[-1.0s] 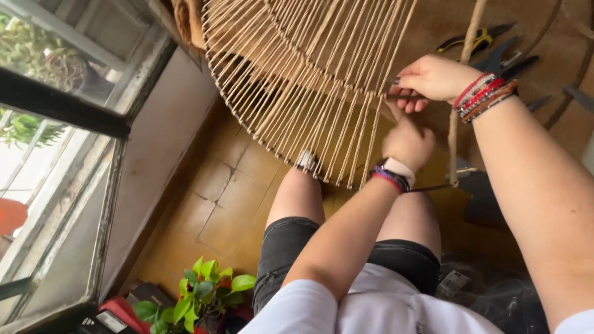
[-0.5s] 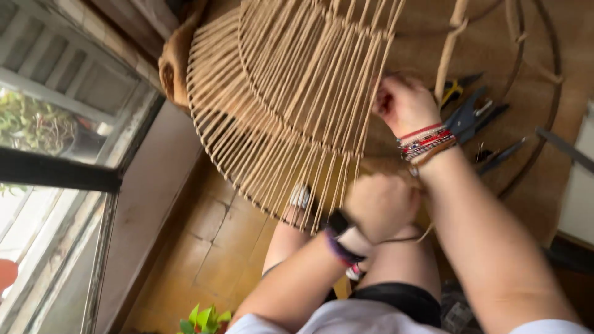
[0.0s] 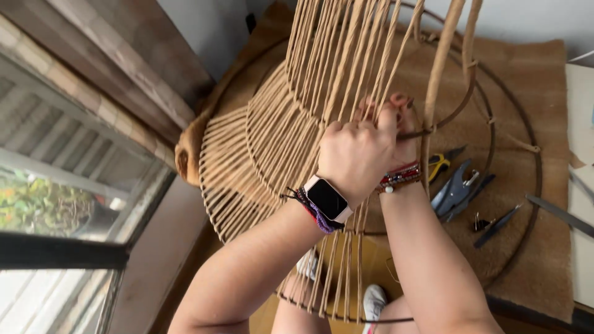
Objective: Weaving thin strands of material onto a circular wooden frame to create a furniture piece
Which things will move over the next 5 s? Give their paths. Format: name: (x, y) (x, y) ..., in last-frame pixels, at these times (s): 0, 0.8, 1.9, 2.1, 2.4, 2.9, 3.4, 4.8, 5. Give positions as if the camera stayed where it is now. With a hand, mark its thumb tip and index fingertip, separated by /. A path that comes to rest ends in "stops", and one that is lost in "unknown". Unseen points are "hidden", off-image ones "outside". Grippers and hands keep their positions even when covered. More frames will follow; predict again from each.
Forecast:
tan twine strand: (394, 74) (425, 247) (409, 233) (390, 262) (418, 329) (433, 293) (424, 247) outside outside
left hand: (385, 131)/(385, 125) (404, 285)/(392, 298) (397, 302)/(388, 293) (389, 298)/(396, 281) (380, 291)/(379, 262) (379, 267)/(372, 241) (389, 255)/(375, 248) (392, 309)/(408, 319) (391, 311)/outside
right hand: (393, 104)/(385, 96) (435, 125)/(413, 154) (436, 320)/(424, 329) outside/(413, 319) (439, 309)/(416, 303) (431, 300)/(399, 276) (402, 204)/(394, 208) outside outside

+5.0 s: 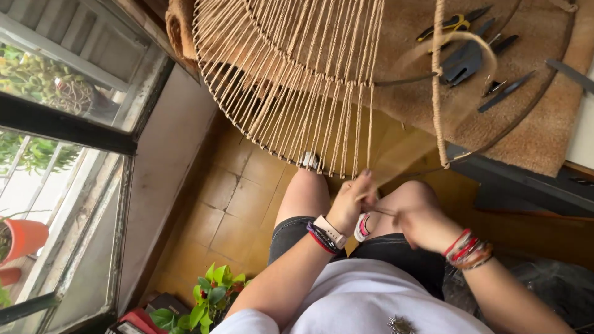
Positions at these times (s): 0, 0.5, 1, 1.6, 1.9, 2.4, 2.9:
tan twine strand: (385, 212) (396, 248) (410, 232) (424, 185) (378, 235) (403, 148) (375, 176)
left hand: (368, 169)/(377, 202) (370, 180)/(390, 189) (362, 181)/(379, 181) (370, 182)/(379, 189) (365, 182)/(377, 186) stops
right hand: (389, 218)/(390, 221) (410, 222)/(413, 221) (426, 148)/(416, 117) (431, 172)/(406, 152) (394, 240)/(394, 245) (394, 204)/(383, 201) (391, 162)/(377, 162)

